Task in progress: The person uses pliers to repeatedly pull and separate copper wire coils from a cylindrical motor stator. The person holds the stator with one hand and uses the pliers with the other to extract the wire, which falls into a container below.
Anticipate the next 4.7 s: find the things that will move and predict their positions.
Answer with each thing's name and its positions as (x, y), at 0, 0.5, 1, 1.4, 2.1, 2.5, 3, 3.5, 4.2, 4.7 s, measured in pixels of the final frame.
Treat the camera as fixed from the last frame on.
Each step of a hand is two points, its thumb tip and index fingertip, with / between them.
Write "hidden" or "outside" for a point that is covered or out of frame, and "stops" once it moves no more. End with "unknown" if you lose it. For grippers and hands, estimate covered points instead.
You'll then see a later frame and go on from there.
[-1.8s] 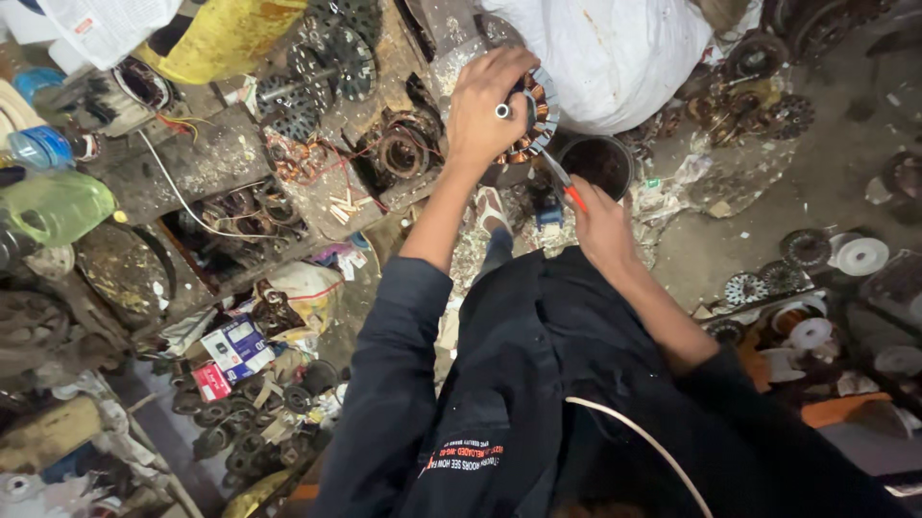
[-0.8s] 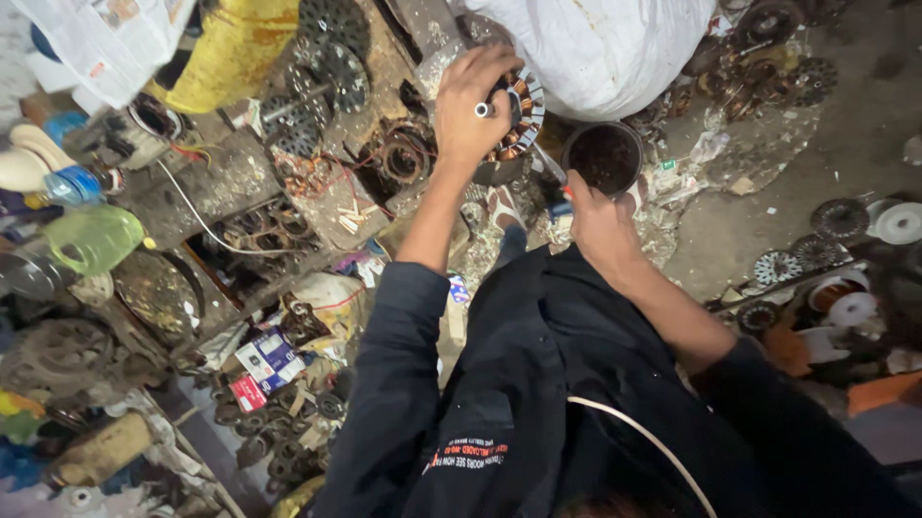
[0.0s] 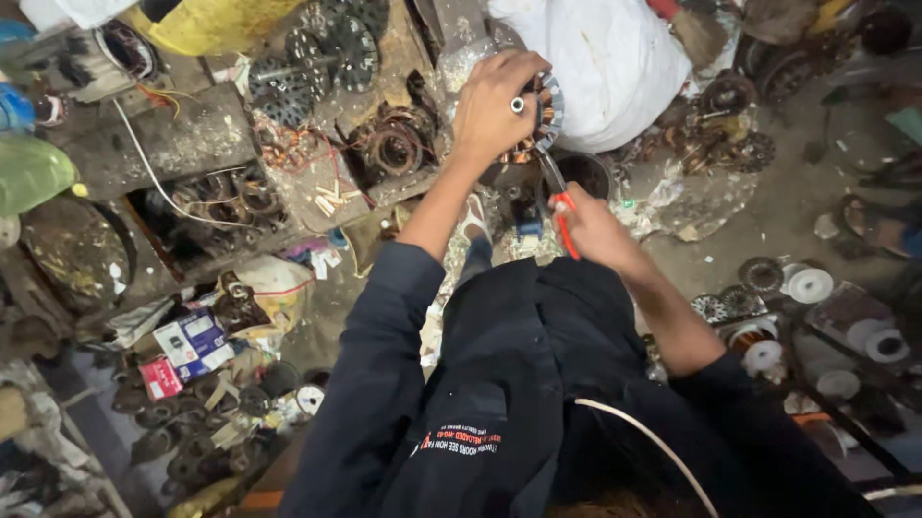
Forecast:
red-handled long-nose pliers: (559, 194) (556, 207) (558, 197) (559, 195) (546, 179) (553, 186) (553, 183) (552, 180) (550, 194) (549, 192)
right hand: (559, 214)/(554, 215) (556, 213)/(549, 215) (549, 195)/(545, 201) (551, 200)/(546, 195) (540, 179)/(545, 172) (537, 187)/(539, 189) (540, 173)/(546, 159) (536, 180)/(539, 179) (539, 195)/(527, 192) (534, 191)/(535, 191)

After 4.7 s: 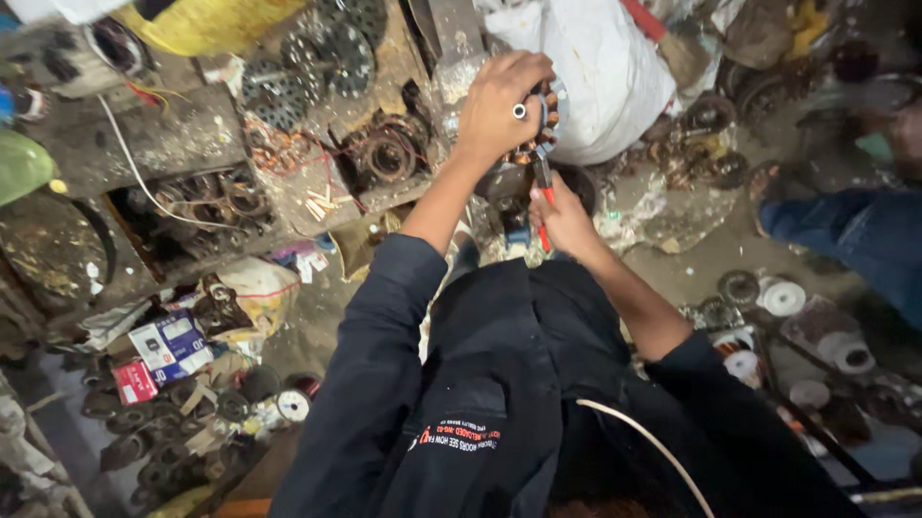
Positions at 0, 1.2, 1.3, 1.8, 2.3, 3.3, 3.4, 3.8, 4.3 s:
red-handled long-nose pliers: (547, 191) (564, 174) (567, 182) (552, 165) (539, 153) (570, 213) (575, 218) (565, 215) (564, 208)
right hand: (533, 190)/(533, 190) (556, 183)/(565, 187) (560, 190)/(566, 190) (546, 173)/(558, 167) (541, 173)/(550, 150) (561, 217)/(553, 214) (566, 222)/(557, 224) (556, 216)/(549, 222) (554, 212)/(540, 218)

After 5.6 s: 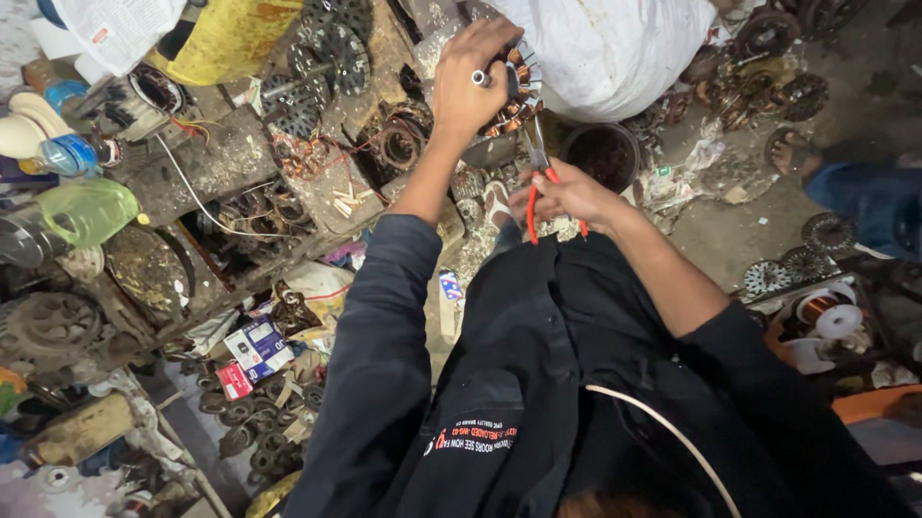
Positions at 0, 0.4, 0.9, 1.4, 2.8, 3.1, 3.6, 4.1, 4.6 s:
red-handled long-nose pliers: (545, 174) (544, 165) (549, 146) (547, 140) (540, 140) (542, 132) (541, 129) (543, 123) (542, 131)
motor stator with copper coils: (497, 88) (498, 88) (494, 89) (485, 71) (491, 103) (488, 105) (489, 90) (491, 94) (483, 98)
left hand: (492, 65)/(514, 27) (494, 62)/(515, 26) (490, 68)/(504, 36) (488, 50)/(501, 23) (493, 62)/(504, 34) (489, 77)/(500, 47) (492, 69)/(505, 43) (499, 83)/(504, 57) (485, 75)/(495, 46)
right hand: (535, 175)/(524, 179) (528, 158)/(526, 156) (537, 146)/(545, 139) (536, 141)/(528, 143) (528, 132)/(541, 109) (535, 138)/(546, 116) (534, 136)/(538, 128) (540, 136)/(550, 113) (534, 135)/(544, 115)

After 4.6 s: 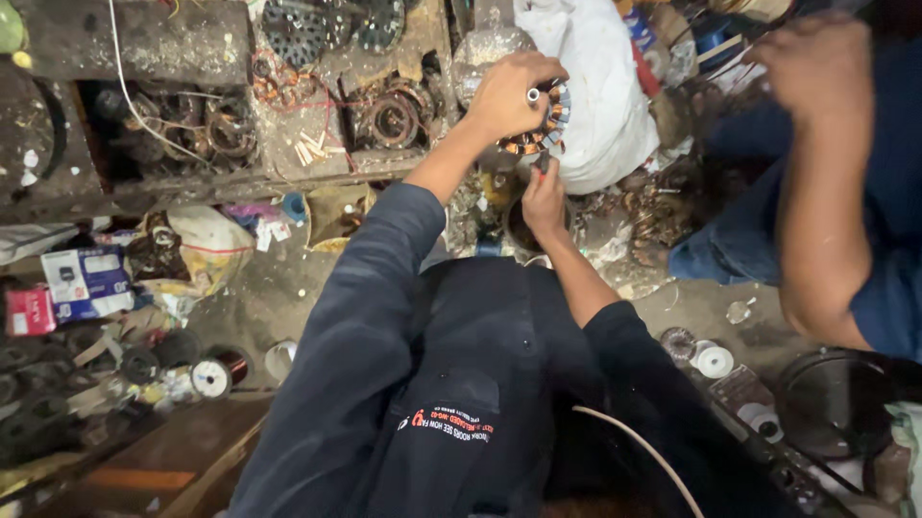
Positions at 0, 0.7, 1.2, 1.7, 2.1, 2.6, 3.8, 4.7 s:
red-handled long-nose pliers: (543, 167) (541, 166) (551, 158) (548, 199) (554, 193) (554, 183) (579, 187) (367, 154)
motor stator with copper coils: (529, 112) (527, 112) (525, 116) (529, 119) (534, 115) (545, 100) (541, 117) (541, 106)
left hand: (540, 93)/(561, 72) (536, 97)/(560, 77) (529, 104)/(551, 83) (537, 100)/(560, 75) (549, 92)/(565, 68) (553, 81)/(581, 55) (550, 104)/(571, 77) (561, 107)/(568, 65)
right hand: (536, 167)/(550, 154) (533, 168)/(542, 157) (542, 167)/(551, 144) (538, 196)/(529, 191) (543, 193)/(541, 191) (544, 178)/(536, 176) (572, 193)/(582, 194) (369, 164)/(373, 150)

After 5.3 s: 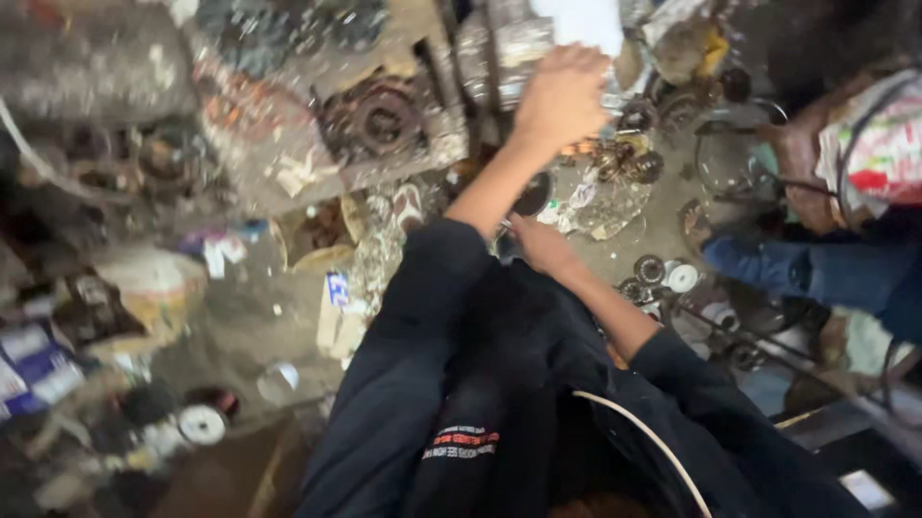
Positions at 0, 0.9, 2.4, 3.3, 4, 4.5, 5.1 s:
red-handled long-nose pliers: (511, 227) (651, 224) (593, 230) (610, 220) (602, 219) (619, 211) (656, 230)
motor stator with copper coils: (579, 112) (561, 105) (551, 142) (563, 132) (561, 124) (562, 113) (540, 117)
left hand: (601, 109)/(609, 62) (582, 85)/(609, 55) (580, 124)/(593, 97) (587, 113)/(606, 86) (582, 110)/(593, 87) (581, 106)/(594, 85) outside
right hand: (518, 237)/(518, 228) (649, 226)/(637, 220) (595, 239)/(575, 231) (614, 228)/(594, 229) (606, 223)/(586, 218) (621, 219)/(605, 212) (655, 239)/(640, 229)

